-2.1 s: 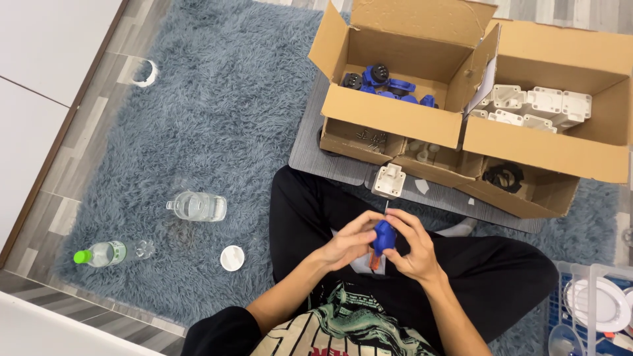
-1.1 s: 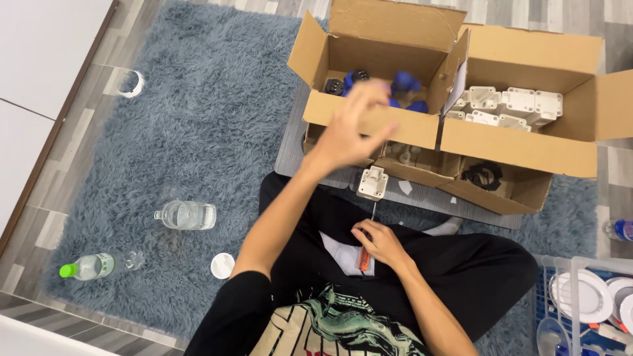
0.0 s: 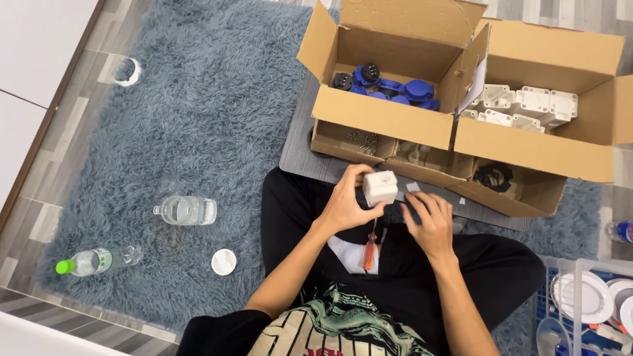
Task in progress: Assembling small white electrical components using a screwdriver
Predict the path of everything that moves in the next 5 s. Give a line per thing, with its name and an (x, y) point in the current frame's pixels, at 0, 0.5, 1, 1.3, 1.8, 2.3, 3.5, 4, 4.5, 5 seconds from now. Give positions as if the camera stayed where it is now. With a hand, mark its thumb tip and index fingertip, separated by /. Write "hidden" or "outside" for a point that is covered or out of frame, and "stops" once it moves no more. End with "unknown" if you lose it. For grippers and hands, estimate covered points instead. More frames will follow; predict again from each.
right hand: (405, 204)/(408, 196) (419, 204)/(412, 202) (404, 187)/(404, 183) (386, 176)/(383, 172) (387, 175)/(384, 172) (385, 176)/(382, 173) (385, 177)/(383, 174) (387, 177)/(383, 174) (394, 194)/(390, 192) (398, 195)/(394, 192)

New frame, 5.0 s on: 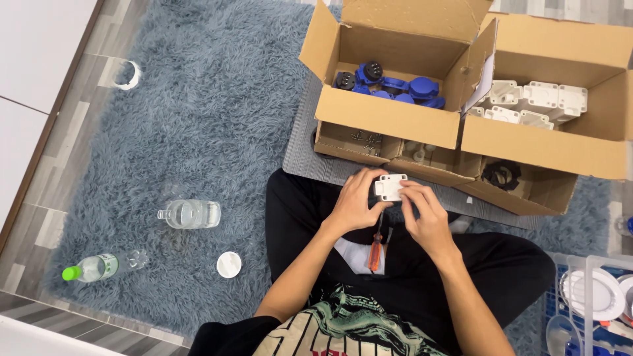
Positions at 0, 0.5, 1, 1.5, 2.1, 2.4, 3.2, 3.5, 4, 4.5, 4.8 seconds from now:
white plastic socket housing: (392, 187) (392, 187) (392, 188) (391, 193) (389, 187) (391, 191) (408, 237) (398, 237) (393, 237) (394, 239) (408, 232)
left hand: (390, 206)/(387, 174) (391, 206)/(387, 174) (391, 207)/(387, 175) (394, 211)/(390, 177) (395, 206)/(378, 174) (395, 208)/(393, 175) (396, 347)/(411, 334) outside outside outside (378, 279)/(377, 287)
right hand: (403, 194)/(399, 192) (402, 196)/(398, 194) (406, 196)/(403, 192) (420, 197)/(419, 193) (422, 195)/(419, 191) (415, 199)/(410, 196) (417, 234)/(405, 218) (407, 235)/(395, 220) (400, 236)/(387, 220) (399, 238)/(387, 221) (413, 240)/(409, 216)

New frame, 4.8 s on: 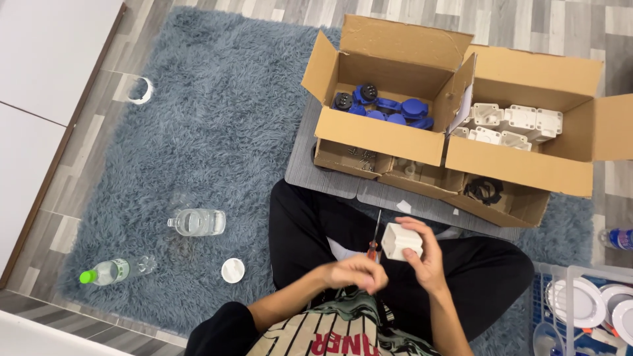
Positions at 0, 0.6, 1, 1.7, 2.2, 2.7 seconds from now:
white plastic socket housing: (402, 242) (382, 242) (384, 238) stops
left hand: (374, 285)/(373, 292) (380, 247)/(381, 223) (381, 259)/(382, 221) (378, 257)/(383, 221) (375, 238)/(380, 219) (377, 248)/(380, 216)
right hand: (406, 250)/(403, 228) (377, 264)/(389, 230) (396, 250)/(396, 222) (397, 245)/(396, 220) (387, 255)/(390, 227) (392, 250)/(397, 218)

